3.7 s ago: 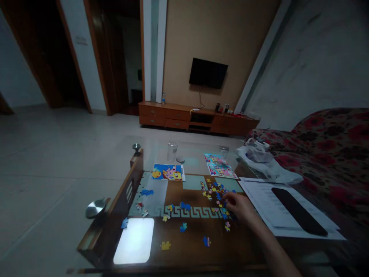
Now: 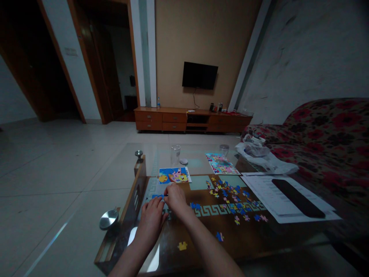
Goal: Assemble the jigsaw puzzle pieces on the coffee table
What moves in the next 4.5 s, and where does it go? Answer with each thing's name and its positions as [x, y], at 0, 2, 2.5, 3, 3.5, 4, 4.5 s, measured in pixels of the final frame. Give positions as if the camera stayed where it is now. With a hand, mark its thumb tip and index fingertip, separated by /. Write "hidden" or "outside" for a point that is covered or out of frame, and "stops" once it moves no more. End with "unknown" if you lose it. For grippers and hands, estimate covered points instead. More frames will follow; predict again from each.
blue jigsaw piece: [164, 197] [183, 193] [184, 203] [194, 212] stops
right hand: [168, 197]/[166, 195] [187, 194]/[185, 190] [187, 205]/[186, 201] [221, 197]/[217, 195] [257, 204]/[257, 201] [261, 207]/[258, 204] [250, 219]/[250, 215]

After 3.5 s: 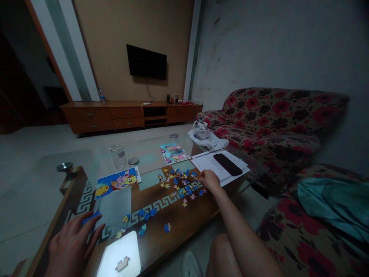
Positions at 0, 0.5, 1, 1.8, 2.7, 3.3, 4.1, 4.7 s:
blue jigsaw piece: hidden hidden hidden hidden [185, 189] [110, 202] [99, 210] [98, 211]
left hand: [95, 225]/[99, 218] [98, 225]/[101, 220] [97, 225]/[101, 220] [98, 226]/[102, 220] [67, 226]/[74, 219] [88, 234]/[93, 218] [88, 233]/[93, 219] [85, 233]/[94, 218]
right hand: [200, 180]/[201, 177] [203, 181]/[201, 180] [193, 197]/[194, 192] [193, 195]/[191, 190] [191, 192]/[189, 191] [113, 204]/[107, 203] [103, 210]/[99, 207] [104, 211]/[100, 208]

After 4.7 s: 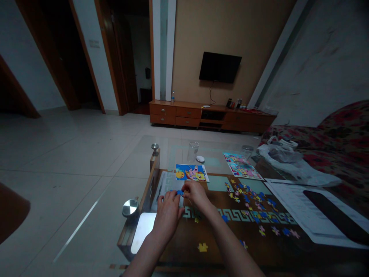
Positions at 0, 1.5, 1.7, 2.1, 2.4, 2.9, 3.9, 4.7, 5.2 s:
blue jigsaw piece: [180, 192] [182, 192] [182, 192] [183, 193] [182, 192] [196, 195] stops
left hand: [179, 206]/[182, 197] [171, 204]/[181, 195] [173, 207]/[183, 197] [174, 208]/[185, 201] [173, 209]/[184, 199] [176, 204]/[180, 198] [177, 203]/[181, 199] [181, 203]/[180, 206] unknown
right hand: [185, 195]/[182, 191] [186, 195]/[183, 190] [182, 196]/[182, 190] [183, 196]/[184, 190] [185, 195]/[182, 191] [199, 195]/[197, 193] [300, 234]/[292, 231] [299, 239]/[290, 234] [281, 238]/[277, 232]

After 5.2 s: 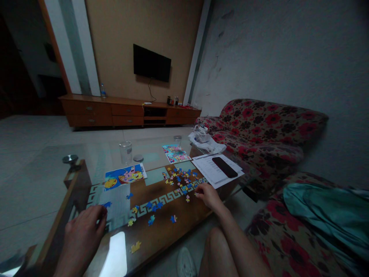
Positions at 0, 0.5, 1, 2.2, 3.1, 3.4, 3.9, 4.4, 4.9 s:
blue and pink jigsaw piece: hidden hidden hidden hidden hidden hidden hidden [202, 181] [167, 175]
right hand: [198, 195]/[196, 193] [198, 193]/[198, 194] [181, 179]/[182, 179] [175, 180]/[169, 178] unknown

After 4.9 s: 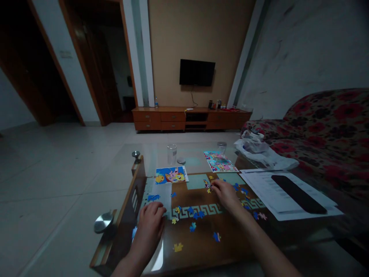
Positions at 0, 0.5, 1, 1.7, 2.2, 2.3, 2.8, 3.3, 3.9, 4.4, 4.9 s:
blue and pink jigsaw piece: [210, 185] [162, 195] [163, 196] [162, 196] [162, 196] [161, 195] [164, 210] stops
left hand: [158, 218]/[166, 213] [151, 210]/[156, 201] [155, 213]/[159, 203] [156, 213]/[159, 203] [154, 211]/[159, 202] [153, 210]/[158, 201] [144, 209]/[153, 200] [118, 210]/[126, 201] [120, 230]/[127, 219] [146, 244]/[148, 223] [160, 247]/[159, 226]
right hand: [213, 187]/[210, 189] [164, 193]/[162, 193] [165, 196]/[165, 192] [176, 195]/[173, 193] [171, 194]/[161, 188] [171, 197]/[159, 189] [176, 196]/[168, 194] [179, 202]/[168, 196] [183, 210]/[172, 201] [198, 213]/[184, 203] [180, 238]/[170, 229]

